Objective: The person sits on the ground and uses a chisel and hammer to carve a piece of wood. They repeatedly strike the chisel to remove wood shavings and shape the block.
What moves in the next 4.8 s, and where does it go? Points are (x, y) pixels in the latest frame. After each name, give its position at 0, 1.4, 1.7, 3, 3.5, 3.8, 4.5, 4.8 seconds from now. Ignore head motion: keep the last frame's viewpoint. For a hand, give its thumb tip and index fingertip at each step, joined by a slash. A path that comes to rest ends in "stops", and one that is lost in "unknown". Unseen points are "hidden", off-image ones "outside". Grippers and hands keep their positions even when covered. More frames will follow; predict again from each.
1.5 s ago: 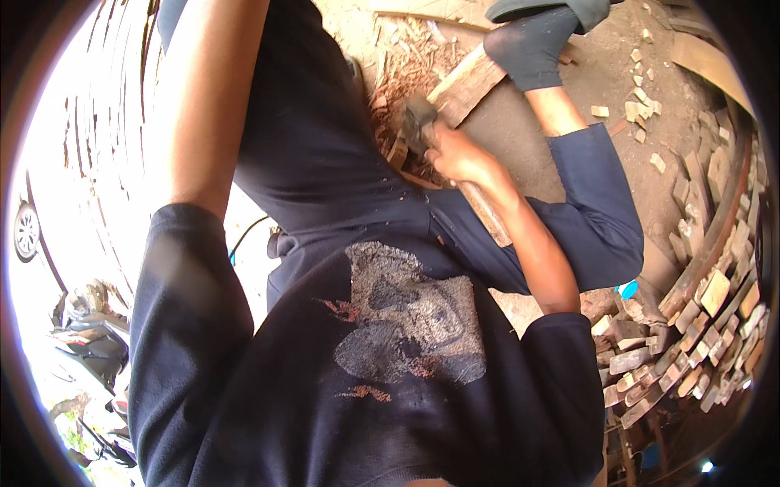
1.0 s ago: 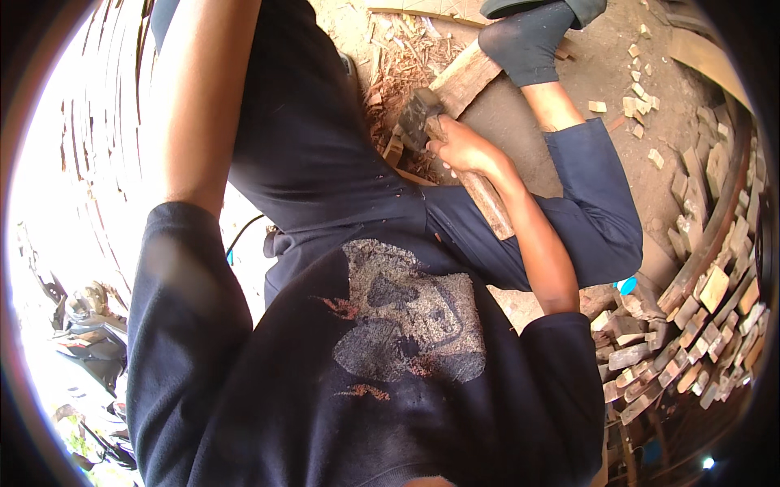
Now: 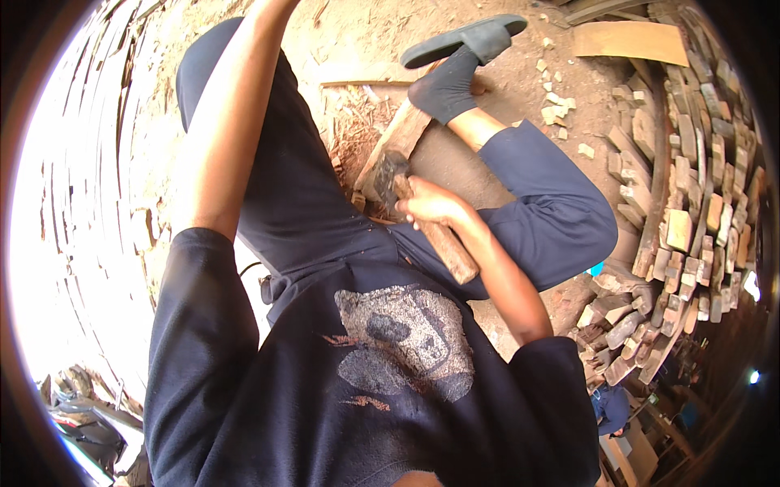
wooden-handled hammer: (420, 211) (432, 167) (449, 117) (446, 123) (431, 151) (430, 152) (472, 136) (468, 133)
right hand: (393, 208)/(395, 198) (418, 168)/(417, 155) (433, 119)/(440, 109) (434, 129)/(437, 128) (419, 159)/(423, 157) (421, 158)/(424, 159) (457, 127)/(460, 130) (455, 128)/(456, 132)

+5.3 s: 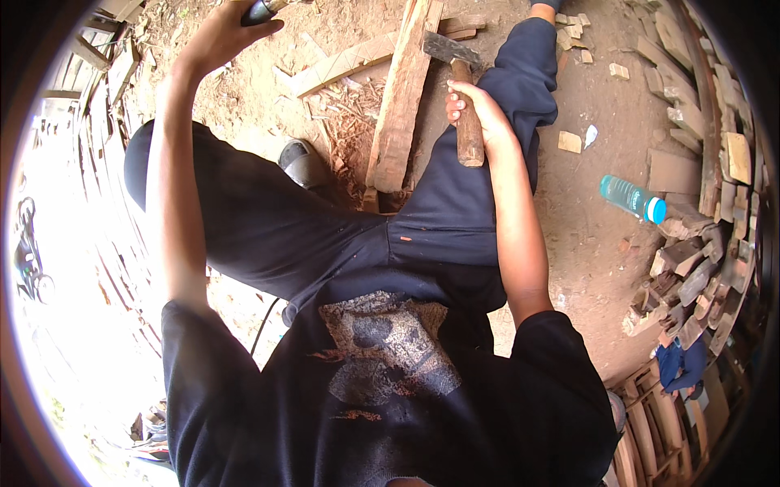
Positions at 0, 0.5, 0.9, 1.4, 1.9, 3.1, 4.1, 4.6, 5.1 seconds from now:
wooden-handled hammer: (464, 91) (462, 92) (465, 92) (481, 96) (469, 105) outside (442, 24) (435, 37) (436, 32)
dark chisel with frayed top: (258, 12) (261, 19) (336, 32) (416, 60) (428, 87) (410, 75) (415, 84) (409, 93) (409, 93)
left hand: (276, 23)/(255, 28) (275, 30)/(256, 36) (280, 29)/(258, 33) (436, 54)/(419, 46) (452, 81)/(433, 73) (423, 54)/(413, 58) (425, 65)/(418, 69) (423, 73)/(414, 76) (423, 75)/(413, 77)
right hand: (449, 83)/(452, 89) (446, 85)/(449, 90) (448, 84)/(451, 88) (463, 89)/(468, 93) (456, 88)/(449, 99) (467, 27)/outside (464, 40)/(454, 10) (450, 58)/(446, 30) (460, 49)/(443, 19)

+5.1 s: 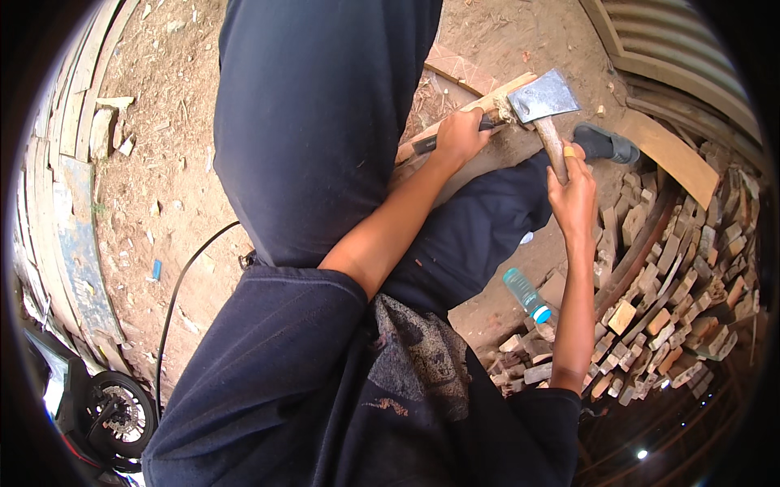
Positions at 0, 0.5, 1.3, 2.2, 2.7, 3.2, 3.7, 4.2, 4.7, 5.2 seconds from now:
wooden-handled hammer: (551, 141) (545, 130) (546, 137) (490, 214) (467, 211) (492, 206) (534, 160) (521, 158) (536, 169) (542, 184)
dark chisel with frayed top: (463, 130) (459, 131) (451, 133) (426, 97) (419, 94) (430, 108) (433, 112) (433, 123) stops
left hand: (488, 132)/(478, 123) (481, 132)/(475, 119) (473, 130)/(461, 115) (451, 89)/(431, 94) (451, 80)/(437, 78) (463, 101)/(449, 94) (463, 111)/(443, 93) (466, 118)/(450, 93) (463, 115)/(448, 95) (458, 114)/(442, 101)
right hand: (552, 167)/(564, 142) (551, 158)/(559, 132) (540, 162)/(551, 140) (496, 205)/(482, 204) (472, 193)/(461, 192) (495, 181)/(488, 188) (515, 130)/(505, 135) (515, 138)/(510, 141) (528, 128)/(517, 125) (536, 130)/(521, 129)

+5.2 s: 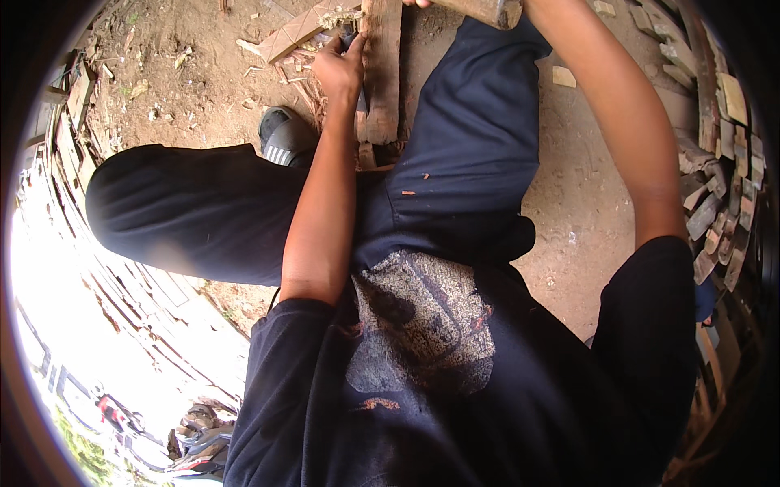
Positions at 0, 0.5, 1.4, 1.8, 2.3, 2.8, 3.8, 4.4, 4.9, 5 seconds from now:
wooden-handled hammer: (457, 4) (430, 5) (426, 8) (421, 15) (407, 8) (418, 8) (432, 16) (456, 27) (415, 25) (433, 21)
dark chisel with frayed top: (355, 61) (357, 61) (356, 62) (358, 65) (348, 67) (356, 67) (346, 76) (348, 83) (351, 81) (356, 81)
left hand: (362, 37)/(347, 42) (364, 37)/(350, 40) (366, 40)/(355, 47) (368, 40)/(357, 48) (369, 43)/(356, 48) (369, 45)/(355, 49) (354, 51)/(344, 65) (358, 61)/(345, 67) stops
right hand: outside outside (387, 3)/(392, 11) outside/(386, 1) outside (390, 4)/(385, 6) (398, 2)/(393, 8) outside (385, 15)/(374, 20) outside

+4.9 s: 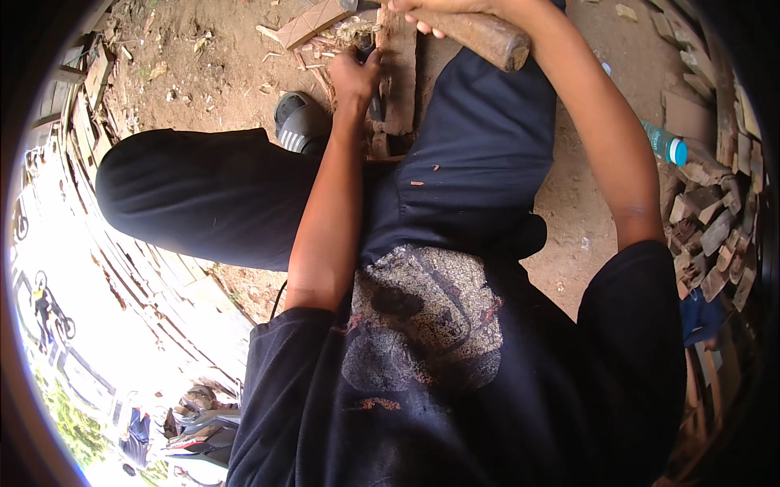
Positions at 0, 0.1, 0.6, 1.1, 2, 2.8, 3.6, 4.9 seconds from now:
wooden-handled hammer: (433, 15) (451, 12) (425, 26) (460, 49) (461, 45) (462, 48) (459, 43) (453, 52)
dark chisel with frayed top: (369, 71) (374, 71) (367, 74) (354, 52) (363, 46) (373, 41) (375, 43) (379, 46)
left hand: (376, 55)/(365, 61) (380, 53)/(368, 59) (380, 55)/(368, 60) (361, 33)/(350, 40) (378, 34)/(358, 37) (389, 38)/(373, 34) (387, 41)/(371, 30) (391, 44)/(380, 34)
right hand: (403, 3)/(392, 8) outside (397, 18)/(387, 20) (447, 29)/(437, 24) (450, 26)/(439, 32) (453, 35)/(445, 41) (452, 35)/(447, 41) (435, 54)/(445, 44)

